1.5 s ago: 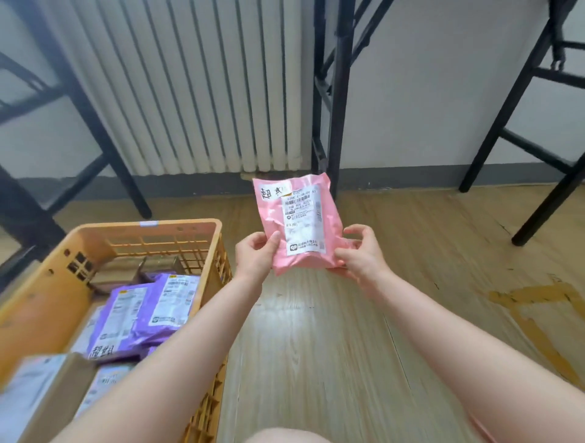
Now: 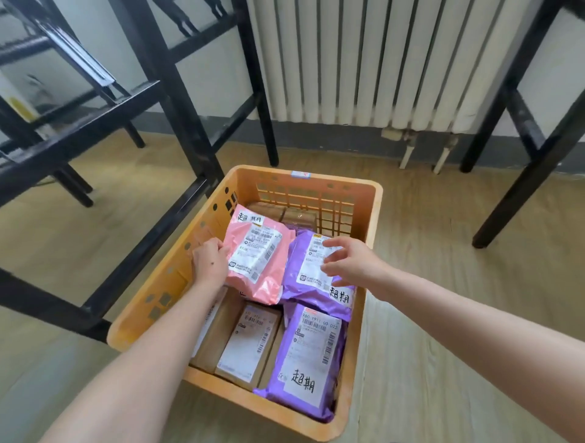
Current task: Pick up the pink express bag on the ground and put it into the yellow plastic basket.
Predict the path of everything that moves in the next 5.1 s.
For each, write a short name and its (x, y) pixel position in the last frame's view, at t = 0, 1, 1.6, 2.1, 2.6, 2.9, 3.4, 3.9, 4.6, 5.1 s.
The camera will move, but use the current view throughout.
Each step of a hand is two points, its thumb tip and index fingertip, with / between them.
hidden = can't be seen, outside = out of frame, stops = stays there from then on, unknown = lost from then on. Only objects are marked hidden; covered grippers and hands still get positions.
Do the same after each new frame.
pink express bag: (255, 253) (241, 250) stops
pink express bag: hidden hidden hidden outside outside outside outside outside outside (535, 232)
left hand: (225, 243)/(225, 252) (249, 284)/(256, 246) (313, 227)/(307, 230) outside outside outside outside outside outside (500, 229)/(486, 233)
right hand: (321, 268)/(323, 243) (320, 266)/(315, 246) (344, 236)/(335, 224) outside outside outside outside outside outside (582, 256)/outside

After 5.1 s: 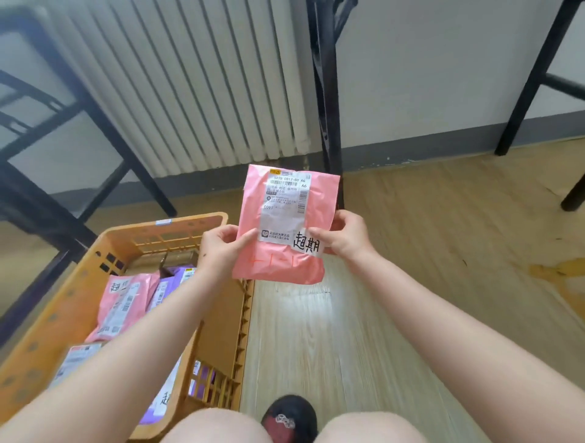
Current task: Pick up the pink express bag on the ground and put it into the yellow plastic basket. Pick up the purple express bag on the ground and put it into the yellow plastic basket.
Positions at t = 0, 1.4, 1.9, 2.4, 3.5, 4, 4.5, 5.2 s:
pink express bag: (286, 224) (108, 365) (126, 367) (138, 369) hidden hidden hidden hidden
left hand: (257, 229)/(253, 234) (82, 374)/(79, 373) (133, 372)/(135, 338) (150, 401)/(166, 342) (239, 236)/(240, 239) (397, 236)/(395, 239) (558, 301)/(553, 296) outside
right hand: (309, 232)/(319, 222) (158, 349)/(156, 357) (164, 351)/(173, 350) (155, 357)/(179, 335) (244, 236)/(246, 227) (417, 255)/(410, 248) outside/(573, 311) outside

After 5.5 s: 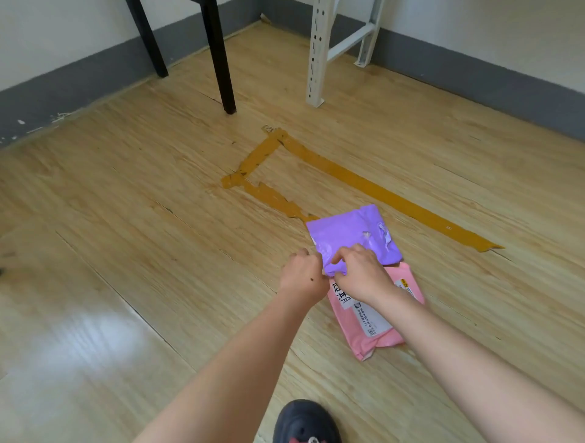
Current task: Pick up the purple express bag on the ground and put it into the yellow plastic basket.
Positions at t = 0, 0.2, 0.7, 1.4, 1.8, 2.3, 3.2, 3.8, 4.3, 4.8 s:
purple express bag: (354, 237) (354, 237) (349, 237) (336, 229) (294, 206) (91, 253) hidden hidden hidden hidden
left hand: (320, 273)/(318, 263) (332, 277)/(337, 266) (333, 273)/(334, 260) (329, 206)/(336, 196) (243, 164)/(228, 109) (5, 218)/(7, 212) unknown
right hand: (339, 272)/(333, 261) (343, 279)/(344, 256) (337, 286)/(343, 260) (361, 222)/(357, 218) (323, 172)/(326, 177) (42, 180)/(35, 179) unknown

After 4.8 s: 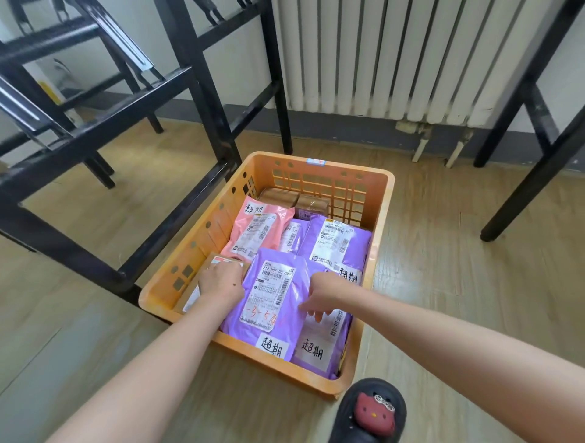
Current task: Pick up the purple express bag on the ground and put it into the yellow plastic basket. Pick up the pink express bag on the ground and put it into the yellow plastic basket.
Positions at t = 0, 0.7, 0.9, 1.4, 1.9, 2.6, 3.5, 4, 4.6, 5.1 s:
purple express bag: (270, 301) (281, 323) stops
pink express bag: outside outside outside outside outside outside outside outside (339, 189) (268, 246)
left hand: (237, 282)/(237, 279) (381, 214)/(374, 217) (495, 212)/(481, 217) outside outside outside outside (559, 191)/(574, 183) (292, 187)/(294, 184) (224, 248)/(229, 236)
right hand: (307, 307)/(312, 314) (408, 232)/(405, 229) (515, 249)/(522, 254) outside outside outside outside outside (376, 203)/(386, 181) (299, 255)/(318, 229)

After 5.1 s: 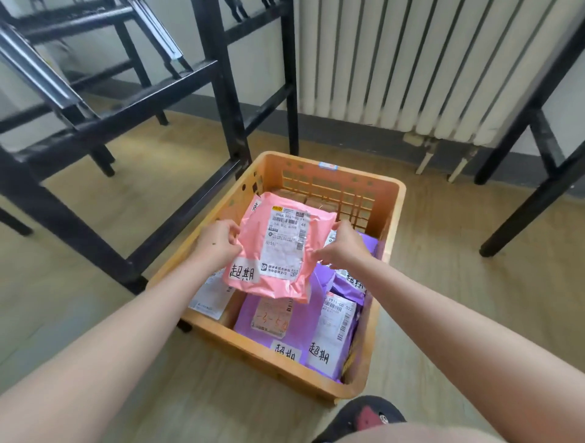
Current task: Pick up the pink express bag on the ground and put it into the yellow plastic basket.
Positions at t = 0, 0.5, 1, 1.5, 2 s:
pink express bag: (282, 247) (283, 277) (276, 295) (283, 298) (285, 299)
left hand: (235, 245)/(240, 234) (249, 272)/(248, 261) (260, 288)/(253, 263) (294, 346)/(311, 273) (316, 316)/(314, 265)
right hand: (312, 257)/(331, 233) (321, 283)/(325, 231) (302, 292)/(316, 264) (321, 274)/(323, 256) (329, 266)/(328, 249)

